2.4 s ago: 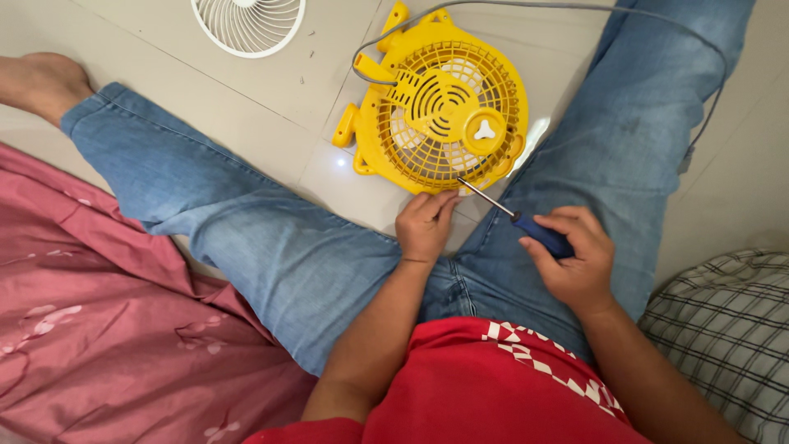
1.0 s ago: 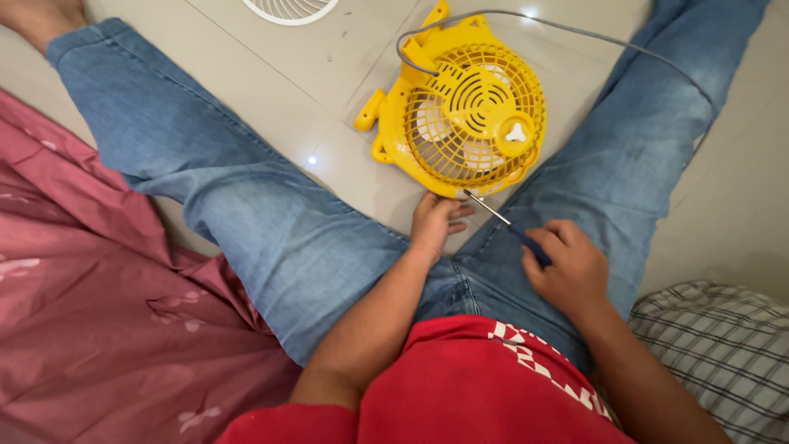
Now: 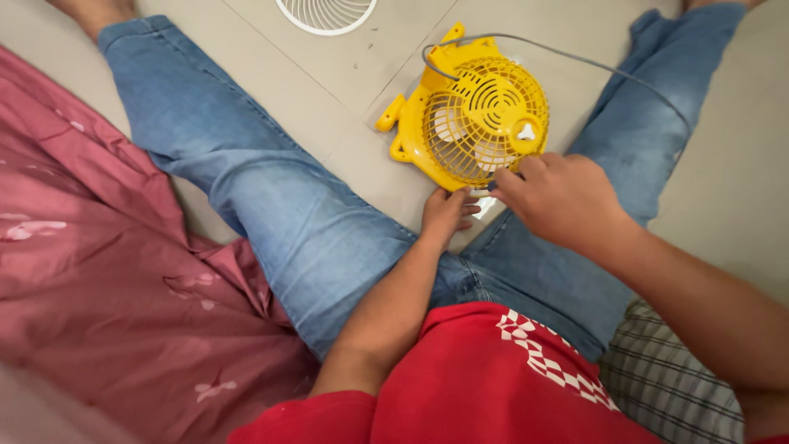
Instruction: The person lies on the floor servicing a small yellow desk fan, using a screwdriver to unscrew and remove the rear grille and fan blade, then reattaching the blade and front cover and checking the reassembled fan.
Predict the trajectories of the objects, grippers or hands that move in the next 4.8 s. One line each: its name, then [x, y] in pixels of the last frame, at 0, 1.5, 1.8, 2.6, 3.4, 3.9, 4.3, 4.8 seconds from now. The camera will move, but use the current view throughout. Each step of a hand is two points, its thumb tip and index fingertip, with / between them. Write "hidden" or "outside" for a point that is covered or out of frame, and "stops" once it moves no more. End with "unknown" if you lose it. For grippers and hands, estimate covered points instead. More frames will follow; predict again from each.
small yellow desk fan: [475, 116] [475, 112] [476, 112] [475, 112] [481, 115] [499, 117] [515, 115] [494, 109]
left hand: [469, 184]/[470, 186] [468, 181]/[470, 185] [469, 181]/[470, 184] [470, 181]/[471, 185] [428, 50]/[423, 67] [502, 71]/[487, 72] [558, 63]/[568, 27] [378, 134]/[379, 135]
right hand: [503, 198]/[517, 186] [504, 190]/[530, 170] [510, 194]/[530, 171] [495, 199]/[513, 175] [476, 185]/[489, 177] [478, 196]/[491, 191] [497, 185]/[499, 172] [494, 191]/[481, 173]

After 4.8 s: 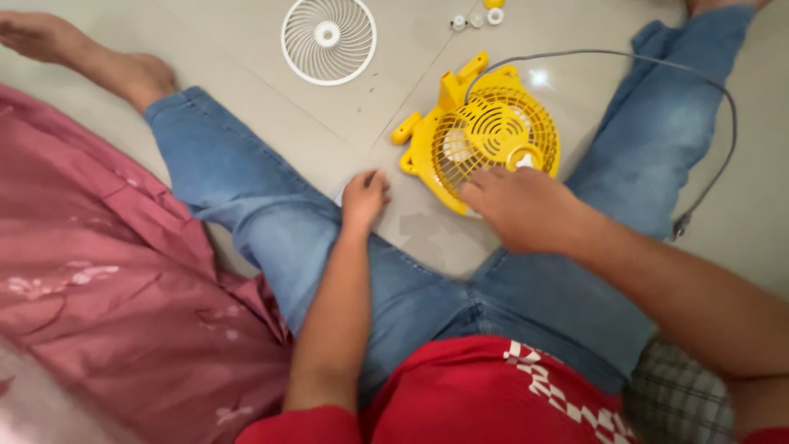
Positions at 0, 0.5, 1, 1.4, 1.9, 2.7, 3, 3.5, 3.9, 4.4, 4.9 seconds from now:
blue-handled screwdriver: hidden [490, 202] [497, 203] [499, 204] [496, 207] [503, 204] [499, 206] [501, 208] [504, 206] stops
left hand: [384, 166]/[386, 166] [412, 158]/[415, 154] [414, 165]/[415, 176] stops
right hand: [492, 217]/[477, 200] [481, 216]/[514, 198] [495, 209]/[516, 182] [493, 208]/[523, 183] [493, 209]/[516, 190] [499, 211]/[530, 198] [499, 216]/[516, 197] [494, 220]/[522, 196] [506, 218]/[516, 193] [501, 219]/[523, 195] [498, 212]/[524, 194]

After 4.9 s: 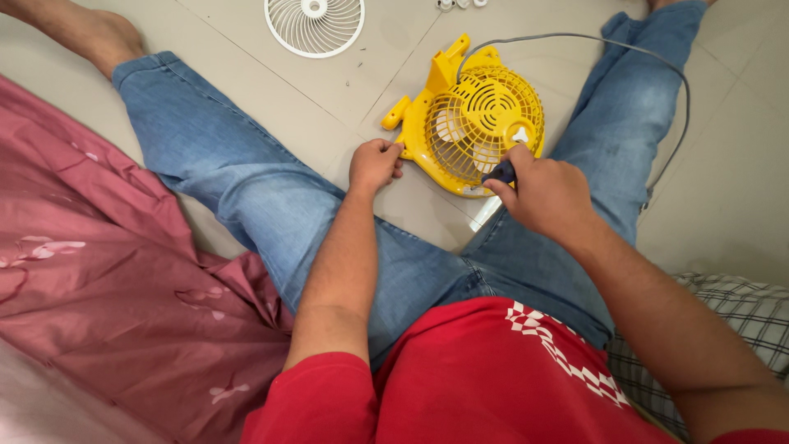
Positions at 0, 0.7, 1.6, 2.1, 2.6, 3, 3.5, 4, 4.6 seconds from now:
blue-handled screwdriver: [497, 175] [496, 177] [666, 97] [561, 139] [567, 121] stops
left hand: [402, 144]/[401, 153] [402, 146]/[400, 156] [402, 145]/[401, 155] [418, 228]/[417, 217] [338, 123]/[332, 121] [350, 101]/[343, 95] [345, 99]/[343, 93] [349, 85]/[347, 84] [338, 91]/[335, 90]
right hand: [489, 186]/[513, 168] [486, 186]/[514, 169] [627, 141]/[666, 119] [545, 154]/[544, 136] [551, 136]/[548, 116] stops

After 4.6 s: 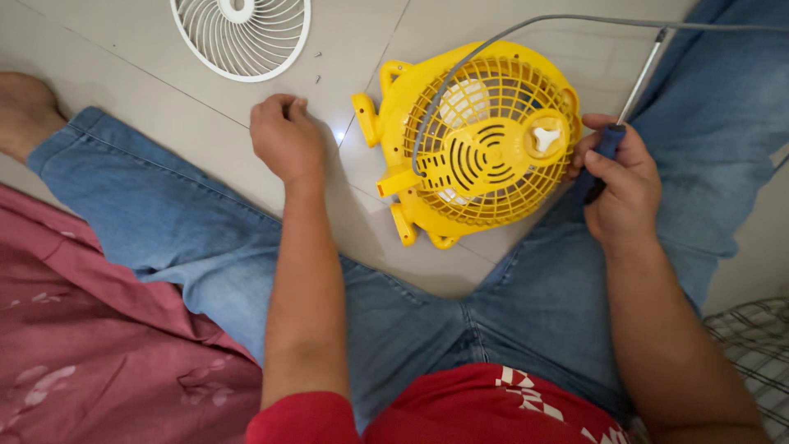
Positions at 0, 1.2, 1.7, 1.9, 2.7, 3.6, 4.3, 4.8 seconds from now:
small yellow desk fan: [476, 141] [472, 147] [472, 147] [472, 147] [473, 143] [473, 141] [470, 152] [469, 171]
blue-handled screwdriver: [618, 126] [499, 261] [495, 264] [483, 267] [472, 220] [465, 226] [502, 223] [505, 234]
left hand: [299, 104]/[294, 104] [466, 260]/[470, 255] [471, 254]/[479, 258] [467, 251]/[476, 257] [447, 225]/[451, 216] [449, 227]/[454, 218] [459, 223]/[463, 216] [459, 216]/[468, 216]
right hand: [589, 154]/[591, 121] [482, 280]/[485, 270] [478, 278]/[481, 265] [473, 275]/[477, 265] [465, 232]/[475, 218] [461, 235]/[471, 222] [491, 240]/[496, 226] [490, 246]/[497, 239]

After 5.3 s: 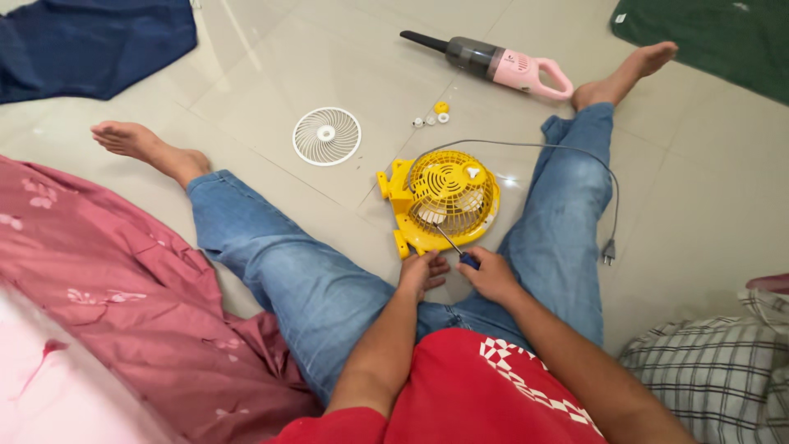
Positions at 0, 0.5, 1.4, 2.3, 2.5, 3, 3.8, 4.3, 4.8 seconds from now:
blue-handled screwdriver: [461, 254] [458, 253] [456, 254] [456, 252] [458, 253] [470, 235] [452, 240] [448, 241] [435, 249]
right hand: [452, 262]/[459, 252] [447, 261]/[453, 251] [446, 263]/[453, 255] [445, 261]/[453, 254] [447, 261]/[453, 252] [486, 238]/[487, 232] [467, 237]/[465, 235] [464, 239]/[464, 238] [452, 246]/[457, 244]

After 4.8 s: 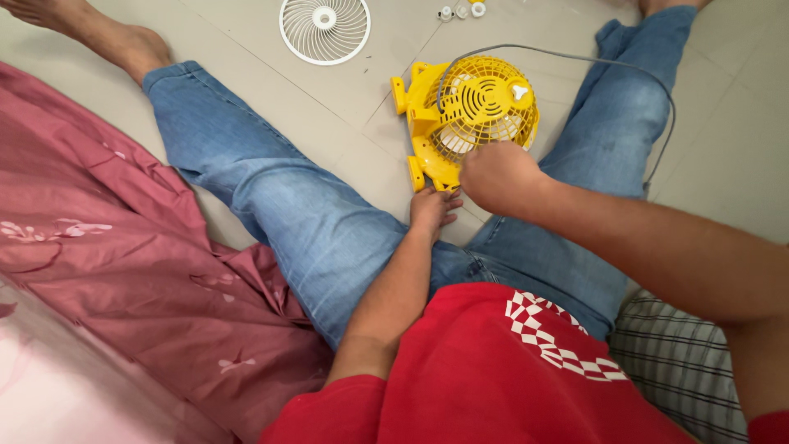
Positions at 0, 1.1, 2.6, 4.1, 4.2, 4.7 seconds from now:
right hand: [481, 184]/[486, 182] [477, 193]/[465, 179] [481, 192]/[470, 171] [479, 194]/[488, 170] [476, 192]/[496, 171] [482, 194]/[479, 191]

